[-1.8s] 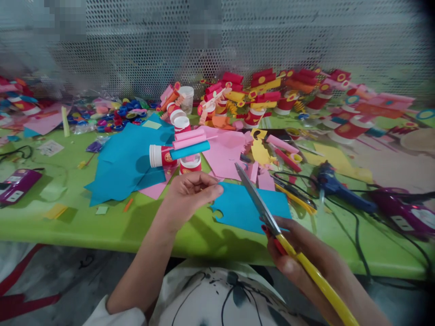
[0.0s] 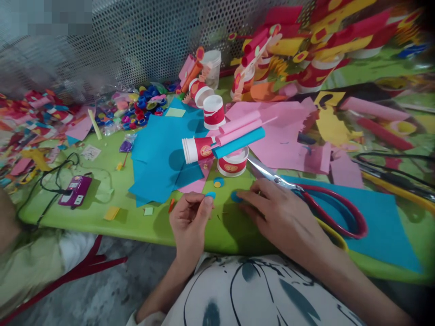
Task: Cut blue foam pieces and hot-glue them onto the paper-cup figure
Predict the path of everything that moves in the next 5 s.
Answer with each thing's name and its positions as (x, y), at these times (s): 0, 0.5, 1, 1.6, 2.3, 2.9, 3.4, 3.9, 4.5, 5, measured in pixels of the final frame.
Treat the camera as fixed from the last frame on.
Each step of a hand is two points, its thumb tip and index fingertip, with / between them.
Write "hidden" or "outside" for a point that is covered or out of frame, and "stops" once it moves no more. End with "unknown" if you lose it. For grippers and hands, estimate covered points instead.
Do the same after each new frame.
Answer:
small blue foam circle: (211, 195) (211, 193) (215, 194) (220, 195) (216, 194) (269, 191) (266, 189) (265, 193) (263, 197) (239, 197)
small pink foam circle: hidden hidden hidden hidden hidden (262, 190) (259, 188) (255, 186) (258, 187) (269, 218)
left hand: (209, 196)/(206, 201) (210, 195)/(208, 199) (213, 195)/(211, 196) (218, 195)/(215, 198) (215, 196)/(212, 194) (270, 191)/(267, 192) (269, 196)/(264, 193) (261, 189)/(257, 190) (259, 192)/(261, 195) (246, 195)/(244, 197)
right hand: (246, 199)/(238, 195) (254, 200)/(243, 195) (252, 195)/(247, 197) (250, 198)/(246, 202) (252, 198)/(250, 203) (272, 189)/(277, 184) (272, 188)/(275, 180) (279, 187)/(268, 189) (271, 190)/(267, 196) (269, 190)/(267, 193)

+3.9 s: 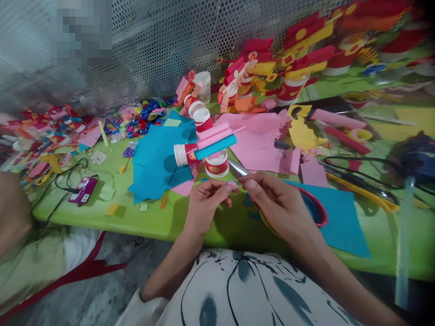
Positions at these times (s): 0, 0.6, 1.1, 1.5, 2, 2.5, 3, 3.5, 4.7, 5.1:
small blue foam circle: (235, 187) (233, 191) (217, 192) (207, 193) (196, 194) (196, 194) hidden hidden hidden hidden
small pink foam circle: (235, 185) (237, 186) (247, 213) (247, 213) (247, 213) (247, 213) (247, 213) (247, 213) (247, 213) hidden
left hand: (232, 184)/(232, 187) (229, 186)/(234, 190) (223, 190)/(223, 193) (191, 194)/(193, 192) (232, 211)/(234, 209) (196, 198)/(194, 190) (194, 191)/(194, 194) (293, 230)/(283, 244) (228, 210)/(237, 205) (248, 228)/(254, 216)
right hand: (244, 182)/(241, 185) (240, 185)/(240, 192) (240, 186)/(241, 190) (248, 185)/(247, 187) (287, 214)/(285, 212) (285, 212)/(282, 208) (282, 211)/(280, 206) (310, 239)/(292, 232) (310, 228)/(301, 220) (291, 217)/(291, 211)

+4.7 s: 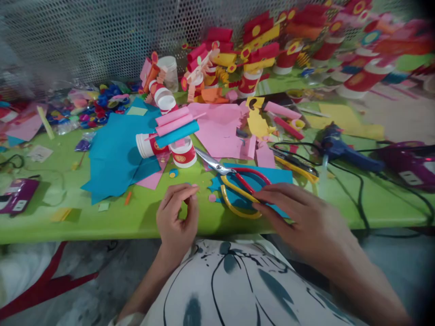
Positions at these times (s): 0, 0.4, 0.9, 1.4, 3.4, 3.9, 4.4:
red and yellow handled scissors: (229, 174) (229, 174) (228, 173) (249, 177) hidden (333, 172) (349, 167)
blue foam sheet with round cutouts: (262, 184) (262, 184) (262, 184) (262, 184) hidden (273, 210) (272, 176)
left hand: (191, 195)/(199, 190) (212, 210)/(217, 199) (195, 203)/(196, 190) (202, 203)/(204, 198) unknown
right hand: (259, 202)/(253, 197) (247, 195)/(247, 191) (247, 192)/(245, 188) (258, 191)/(261, 184) unknown

